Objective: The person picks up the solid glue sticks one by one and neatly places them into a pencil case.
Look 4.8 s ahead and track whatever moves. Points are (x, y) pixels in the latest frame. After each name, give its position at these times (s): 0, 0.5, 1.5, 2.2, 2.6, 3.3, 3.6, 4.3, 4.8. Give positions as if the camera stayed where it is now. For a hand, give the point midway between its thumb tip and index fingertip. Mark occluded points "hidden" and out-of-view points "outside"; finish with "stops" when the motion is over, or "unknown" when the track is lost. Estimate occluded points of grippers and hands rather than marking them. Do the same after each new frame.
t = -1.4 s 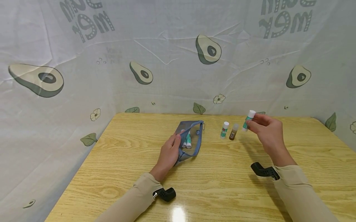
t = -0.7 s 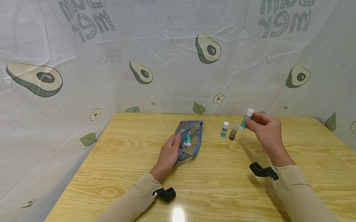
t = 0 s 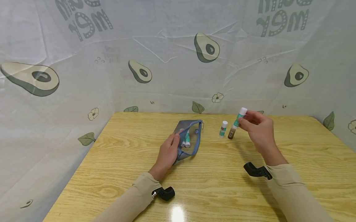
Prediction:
green and white glue stick: (240, 118) (233, 119) (217, 125) (204, 124) (202, 126) (199, 133) (197, 134) (191, 139) (187, 140)
right hand: (244, 115) (238, 117) (221, 122) (208, 121) (207, 123) (204, 131) (202, 132) (197, 135) (199, 134)

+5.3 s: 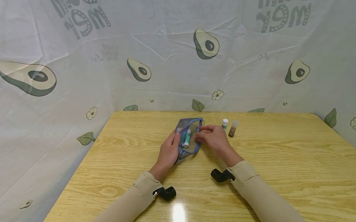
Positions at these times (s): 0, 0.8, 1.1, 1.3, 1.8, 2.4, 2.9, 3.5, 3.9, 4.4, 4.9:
right hand: (201, 130) (215, 116) (223, 108) (227, 106) (235, 105) (242, 105) (244, 107) (240, 112) (235, 121) (235, 125) (235, 127)

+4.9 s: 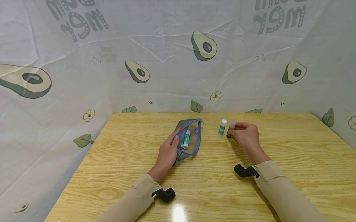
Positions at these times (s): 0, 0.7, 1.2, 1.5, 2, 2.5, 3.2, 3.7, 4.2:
brown glue stick with a translucent cap: (231, 129) (232, 127) (235, 120) (236, 118) (238, 115) (238, 113) (234, 112) (228, 113) (218, 117)
right hand: (233, 127) (234, 125) (238, 117) (240, 114) (243, 110) (242, 110) (240, 108) (233, 109) (222, 113)

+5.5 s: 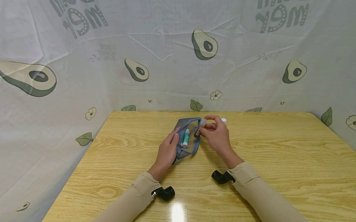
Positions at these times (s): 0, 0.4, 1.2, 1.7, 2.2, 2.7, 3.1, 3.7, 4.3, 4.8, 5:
brown glue stick with a translucent cap: (200, 128) (198, 130) (195, 136) (190, 141) stops
right hand: (205, 123) (204, 126) (203, 131) (200, 133) (202, 130) (212, 118) (228, 108) (234, 105) (233, 107) (227, 117) (226, 119)

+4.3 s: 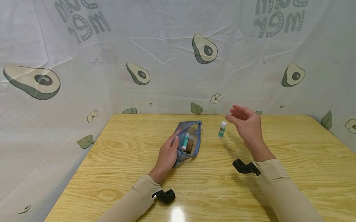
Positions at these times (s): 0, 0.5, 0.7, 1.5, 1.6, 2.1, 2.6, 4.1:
green and white glue stick: (222, 129) (222, 129) (222, 129) (222, 129) (221, 128) (220, 126) (218, 124) (209, 125)
right hand: (233, 110) (227, 120) (226, 122) (225, 123) (225, 122) (225, 120) (225, 120) (220, 125)

